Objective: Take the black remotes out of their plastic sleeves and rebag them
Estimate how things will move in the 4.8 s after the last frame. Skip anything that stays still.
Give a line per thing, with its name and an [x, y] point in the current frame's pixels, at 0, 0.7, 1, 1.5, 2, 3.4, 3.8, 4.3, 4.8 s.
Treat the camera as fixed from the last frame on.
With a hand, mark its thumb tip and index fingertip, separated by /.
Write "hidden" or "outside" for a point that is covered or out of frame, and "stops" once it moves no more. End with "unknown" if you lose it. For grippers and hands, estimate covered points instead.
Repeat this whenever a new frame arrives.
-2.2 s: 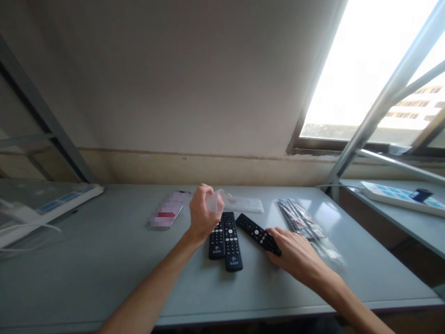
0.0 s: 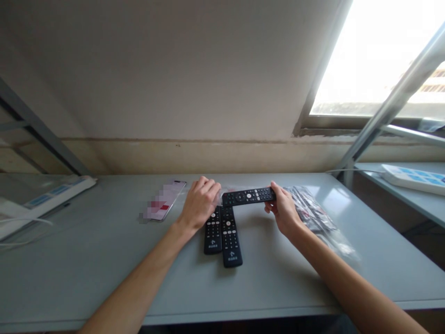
black remote control: [249, 197] [233, 199] [235, 201] [243, 185] [242, 192] [205, 202] stops
clear plastic sleeve: [198, 198] [198, 197] [204, 207] [210, 189] [214, 198] stops
left hand: [217, 193]/[219, 196] [217, 197]/[221, 196] [224, 204]/[239, 187] [211, 189]/[218, 175] [216, 197]/[218, 192] [220, 199]/[223, 197] stops
right hand: [270, 181]/[269, 191] [247, 194]/[248, 195] [248, 194]/[250, 192] [268, 180]/[271, 182] [265, 182]/[272, 190] [249, 197]/[238, 198] [244, 202]/[233, 199] [246, 197]/[243, 203] [254, 192]/[253, 199]

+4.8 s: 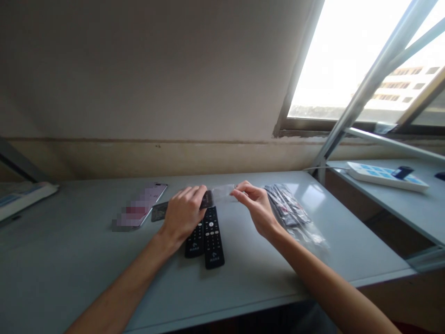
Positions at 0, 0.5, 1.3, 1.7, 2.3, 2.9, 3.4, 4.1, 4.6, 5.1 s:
black remote control: [182, 206] [186, 206] [187, 207] [186, 207] [185, 206] [184, 206] [184, 206] [192, 206] [198, 197] [209, 208]
clear plastic sleeve: [195, 202] [198, 204] [199, 204] [199, 204] [199, 202] [197, 201] [195, 203] [203, 206] [210, 197] [222, 216]
left hand: [201, 201]/[205, 198] [202, 204]/[209, 200] [201, 206]/[208, 201] [201, 205]/[208, 201] [202, 202]/[207, 200] [201, 201]/[205, 198] [201, 203]/[207, 198] [204, 207]/[217, 197] [194, 200]/[207, 185] [198, 200]/[222, 189]
right hand: [234, 192]/[234, 199] [231, 192]/[235, 184] [236, 188]/[233, 196] [236, 188]/[234, 191] [242, 183]/[238, 184] [240, 188]/[237, 181] [234, 188]/[231, 193] [224, 203]/[228, 219] [231, 193]/[236, 211] [236, 186]/[233, 205]

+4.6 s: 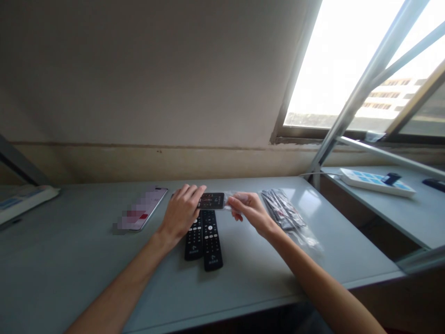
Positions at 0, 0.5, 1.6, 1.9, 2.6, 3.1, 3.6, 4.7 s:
black remote control: [198, 201] [209, 212] [218, 202] [220, 196] [218, 195] [219, 198] [228, 197] [260, 210]
clear plastic sleeve: [209, 201] [220, 220] [222, 216] [222, 209] [221, 208] [223, 211] [226, 211] [265, 223]
left hand: [193, 204]/[206, 190] [198, 204]/[221, 194] [201, 191]/[194, 173] [211, 192]/[209, 211] [220, 201]/[220, 208] [221, 204]/[222, 209] [229, 210]/[228, 216] [219, 204]/[215, 216]
right hand: [230, 197]/[235, 214] [235, 191]/[232, 209] [223, 210]/[230, 219] [224, 205]/[230, 214] [224, 206]/[226, 212] [225, 205]/[224, 204] [229, 200]/[227, 200] [263, 208]/[260, 194]

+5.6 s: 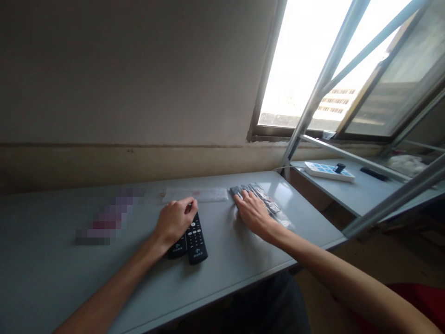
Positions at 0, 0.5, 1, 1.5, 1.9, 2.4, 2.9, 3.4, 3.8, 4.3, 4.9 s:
clear plastic sleeve: [196, 194] [196, 194] [196, 194] [194, 192] [198, 180] [195, 189] [190, 187] [158, 175] [173, 185] [177, 192] [170, 192]
left hand: [197, 202]/[194, 214] [189, 201]/[187, 209] [183, 203]/[186, 204] [190, 209]/[195, 211] [188, 203]/[193, 203] [183, 200]/[187, 204] [182, 198]/[187, 200] [188, 193]/[188, 181] [168, 194]/[180, 177] [184, 199]/[190, 182] [191, 200]/[191, 199]
right hand: [244, 207]/[236, 200] [219, 199]/[215, 199] [204, 204]/[198, 192] [204, 204]/[203, 193] [206, 196]/[206, 179] [206, 201]/[205, 187] [211, 200]/[202, 183] [199, 206]/[181, 190] [189, 205]/[192, 184] [196, 197]/[191, 199] [199, 196]/[197, 188]

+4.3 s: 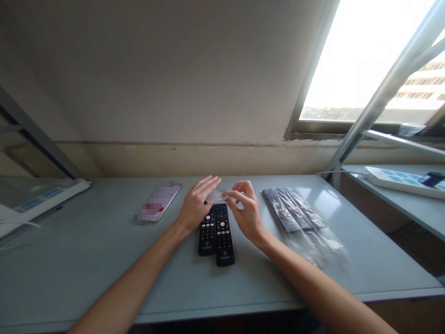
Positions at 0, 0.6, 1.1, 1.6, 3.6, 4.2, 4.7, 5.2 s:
black remote control: [223, 235] [223, 235] [223, 235] [224, 237] hidden [246, 189] [241, 196] [209, 203]
clear plastic sleeve: [212, 195] [211, 196] [206, 193] [197, 197] [196, 197] [217, 190] [215, 200] [215, 202]
left hand: [215, 196]/[222, 180] [222, 198]/[222, 197] [217, 202]/[223, 188] [224, 200]/[230, 196] [223, 205]/[227, 203] [221, 199]/[228, 176] [216, 201]/[219, 199] [216, 202]/[219, 200]
right hand: [228, 196]/[222, 198] [230, 195]/[229, 187] [244, 194]/[241, 184] [227, 255]/[229, 228] unknown

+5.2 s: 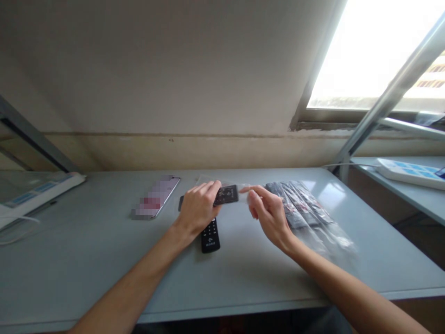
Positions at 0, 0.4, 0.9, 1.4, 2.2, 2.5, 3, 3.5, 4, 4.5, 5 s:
black remote control: [209, 198] [198, 201] [229, 213] [248, 210] [272, 199] [270, 201] [271, 199] [273, 202] stops
clear plastic sleeve: [216, 197] [211, 199] [240, 232] [253, 228] [279, 215] stops
left hand: [216, 196]/[220, 195] [217, 195]/[219, 194] [236, 214]/[254, 204] [243, 218]/[269, 205] [242, 214]/[242, 202] [240, 211]/[238, 199] [237, 211]/[235, 198] [237, 212]/[234, 199] [236, 212]/[235, 199] [232, 212]/[235, 200] [234, 206]/[235, 200]
right hand: [250, 192]/[240, 198] [236, 207]/[225, 201] unknown

